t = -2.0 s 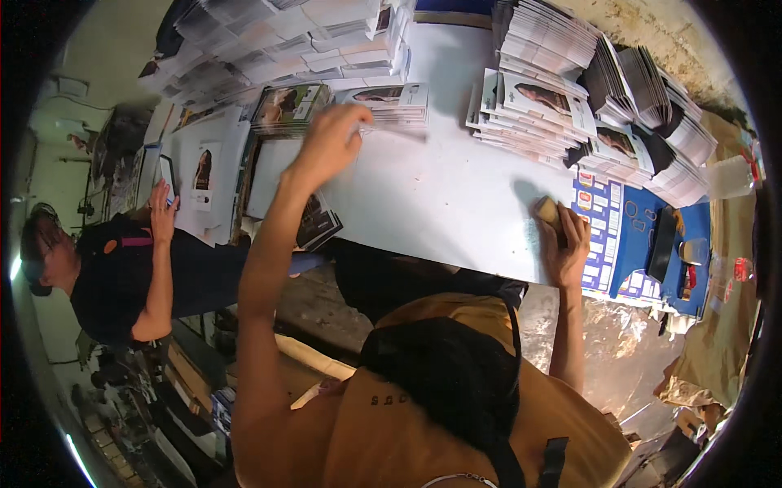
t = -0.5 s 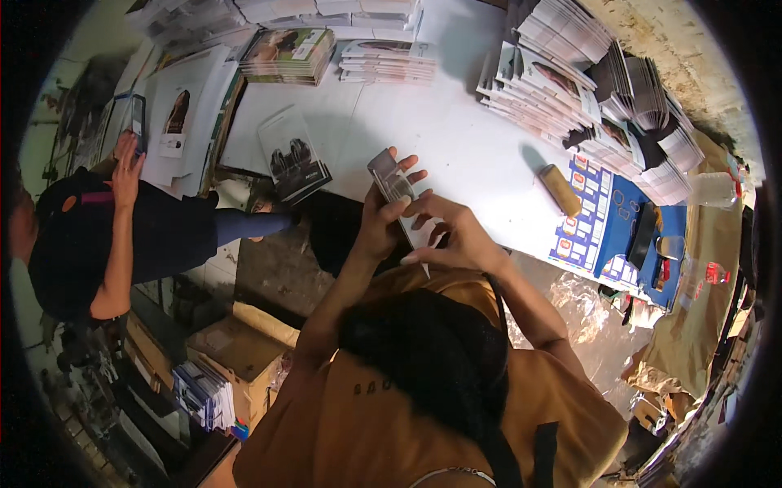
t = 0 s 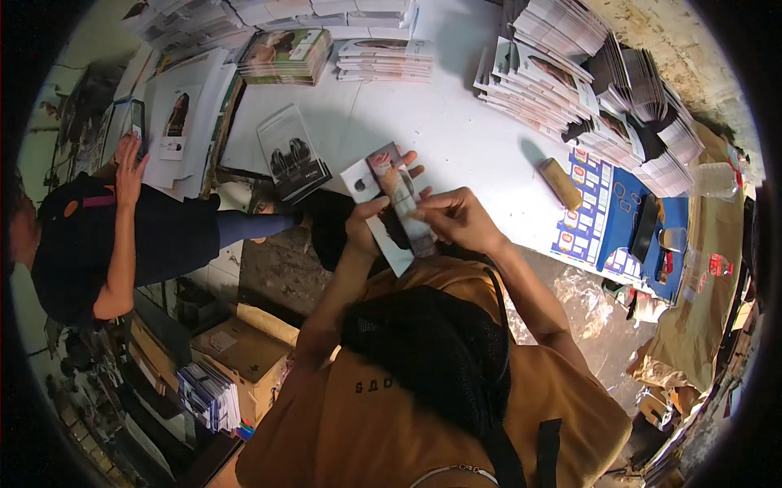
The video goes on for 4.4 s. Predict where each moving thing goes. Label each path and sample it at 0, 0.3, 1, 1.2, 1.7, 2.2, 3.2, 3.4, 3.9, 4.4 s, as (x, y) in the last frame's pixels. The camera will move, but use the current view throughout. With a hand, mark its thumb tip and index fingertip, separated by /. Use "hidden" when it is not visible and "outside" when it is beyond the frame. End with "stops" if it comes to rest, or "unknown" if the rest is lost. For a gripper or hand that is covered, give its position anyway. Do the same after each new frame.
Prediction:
brown cylindrical creasing tool: (561, 184) (561, 184) (561, 184) (561, 184) (561, 184) (561, 184) (561, 184) (559, 182) (456, 132) (478, 206)
bunch of printed brochures: (391, 210) (437, 177) (442, 157) (433, 156) (428, 158) (429, 158) stops
left hand: (377, 198)/(395, 147) (423, 217)/(440, 146) (466, 185)/(461, 142) (416, 162)/(398, 133) (412, 172)/(407, 141) (415, 175)/(408, 143) stops
right hand: (418, 213)/(412, 211) (468, 140)/(459, 135) (465, 167)/(466, 138) (449, 163)/(457, 131) (435, 165)/(441, 132) (435, 166)/(443, 132) (476, 167)/(496, 126) (555, 190)/(576, 165) (472, 145)/(462, 119) (492, 216)/(476, 193)

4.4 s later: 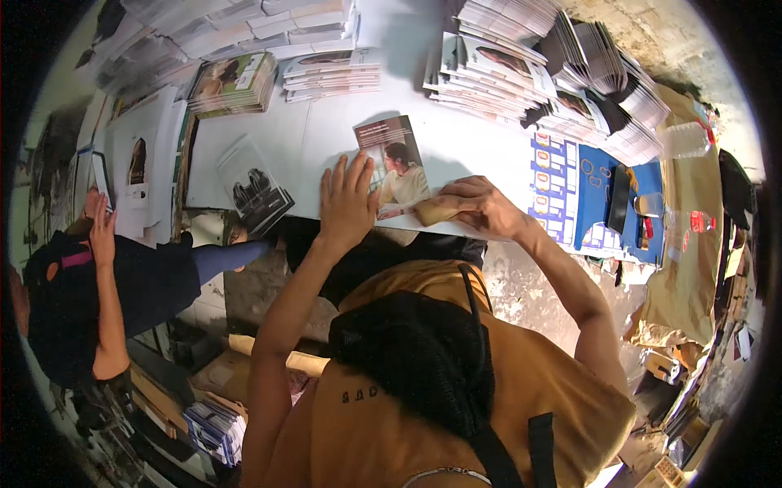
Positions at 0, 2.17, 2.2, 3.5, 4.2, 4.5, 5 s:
brown cylindrical creasing tool: (442, 209) (509, 140) stops
bunch of printed brochures: (392, 167) (230, 77) stops
bunch of printed brochures: hidden (354, 213) (352, 210) (414, 163) (390, 172) stops
left hand: (375, 191)/(369, 158) (333, 184)/(344, 147) (330, 182)/(343, 145) (432, 201)/(424, 161) (374, 196)/(356, 165) (378, 194)/(360, 162) unknown
right hand: (459, 215)/(440, 195) (361, 213)/(365, 209) (359, 210)/(361, 204) (463, 146)/(462, 140) (409, 185)/(407, 144) (395, 192)/(391, 154) unknown

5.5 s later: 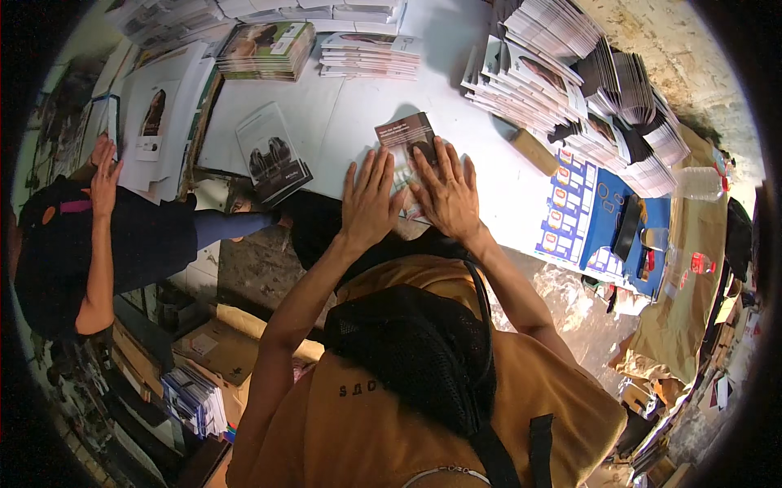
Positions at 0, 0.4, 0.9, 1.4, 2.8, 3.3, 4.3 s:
brown cylindrical creasing tool: (534, 152) (530, 151) (436, 123) (488, 197) (525, 180) (508, 174) (614, 227)
bunch of printed brochures: (411, 166) (420, 167) (421, 169) (417, 165) (267, 41) stops
white brochure with a portrait: hidden hidden hidden hidden (570, 45) (349, 122) (379, 48)
left hand: (403, 187)/(389, 152) (403, 191)/(395, 154) (403, 192)/(396, 155) (400, 188)/(392, 152) (478, 215)/(490, 186) (319, 196)/(305, 172) (378, 66)/(385, 40)
right hand: (415, 183)/(417, 145) (531, 153)/(545, 130) (443, 130)/(433, 104) (493, 209)/(487, 182) (602, 125)/(609, 86) (481, 202)/(491, 145) (610, 220)/(616, 219)

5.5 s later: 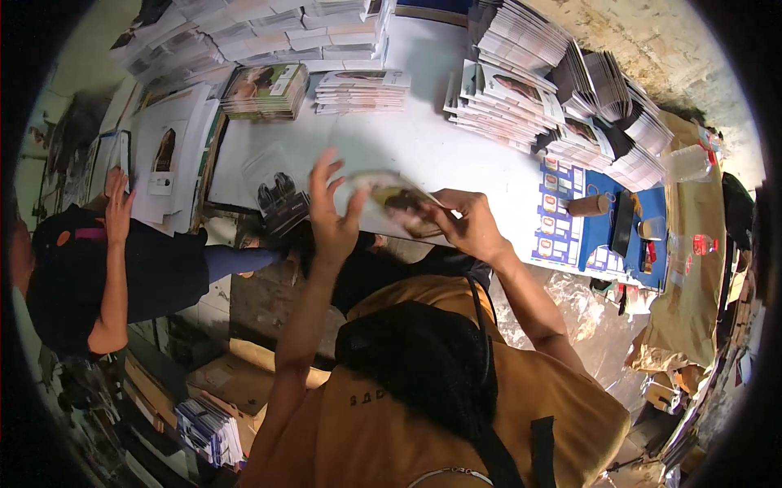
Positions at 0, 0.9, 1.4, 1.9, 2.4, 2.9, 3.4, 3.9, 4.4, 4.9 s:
bunch of printed brochures: (401, 203) (373, 222) (414, 200) (431, 186) (414, 187) (407, 173) stops
left hand: (377, 194)/(358, 158) (349, 214)/(360, 168) (400, 246)/(413, 184) (447, 199)/(432, 156) (419, 202)/(406, 162) (390, 187)/(380, 159) (397, 188)/(382, 155) stops
right hand: (426, 220)/(419, 206) (397, 221)/(389, 220) (463, 137)/(438, 165) (482, 159)/(477, 162) (433, 197)/(445, 162) (419, 184)/(419, 147) stops

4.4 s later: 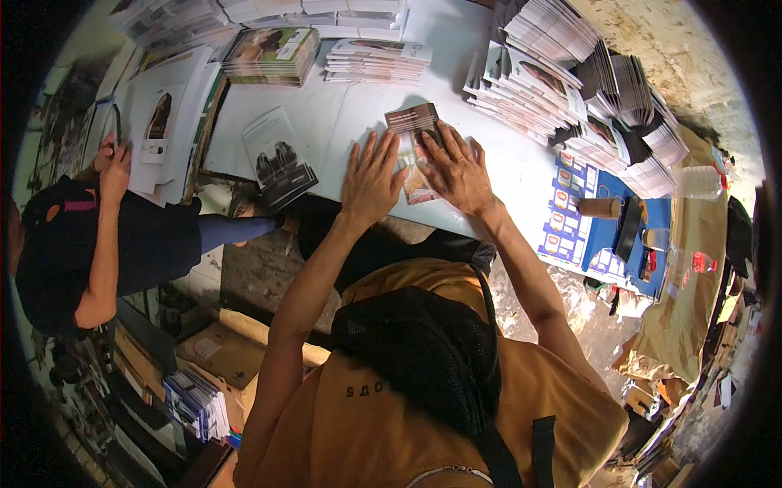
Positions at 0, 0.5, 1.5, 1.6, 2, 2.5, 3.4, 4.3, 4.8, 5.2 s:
brown cylindrical creasing tool: (599, 207) (599, 207) (452, 178) (436, 165) (433, 113) (526, 182) (563, 205) (558, 226) (558, 226) (546, 213)
bunch of printed brochures: (417, 154) (417, 153) (420, 152) (419, 153) (424, 157) (424, 152) (273, 46) stops
bunch of printed brochures: hidden hidden hidden hidden hidden hidden (376, 48) (381, 170) (387, 199) (374, 200)
left hand: (405, 166)/(395, 133) (408, 171)/(396, 135) (406, 176)/(395, 137) (406, 175)/(395, 136) (406, 176)/(396, 137) (434, 169)/(451, 127) (348, 81)/(360, 54) (390, 184)/(340, 130) (383, 183)/(386, 144) (359, 178)/(377, 150)
right hand: (427, 167)/(427, 130) (428, 165)/(428, 130) (468, 184)/(454, 153) (448, 177)/(430, 148) (442, 118)/(426, 96) (515, 190)/(525, 166) (543, 212)/(578, 200) (415, 200)/(410, 184) (400, 229)/(410, 215) (527, 218)/(548, 205)

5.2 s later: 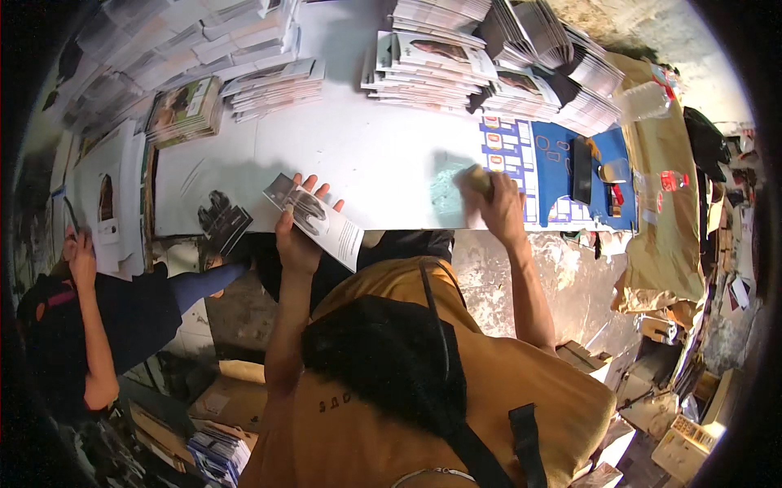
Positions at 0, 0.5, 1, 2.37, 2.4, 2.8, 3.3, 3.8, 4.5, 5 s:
brown cylindrical creasing tool: (483, 183) (531, 166) (521, 164) (521, 164) (521, 164) (521, 164) (521, 164) (521, 164) (521, 164) (363, 152)
bunch of printed brochures: (316, 220) (315, 216) (339, 209) (365, 170) (363, 171) (354, 176) (354, 180) (354, 181) (361, 179) (361, 181)
left hand: (284, 206)/(301, 172) (284, 205)/(296, 166) (323, 203)/(320, 155) (395, 194)/(370, 152) (393, 193)/(366, 152) (344, 200)/(323, 166) (345, 203)/(324, 170) stops
right hand: (470, 193)/(489, 174) (514, 161)/(540, 149) (353, 243)/(359, 214) (397, 165)/(392, 144) (389, 172)/(386, 146) (360, 187)/(358, 150) (358, 192)/(353, 155) unknown

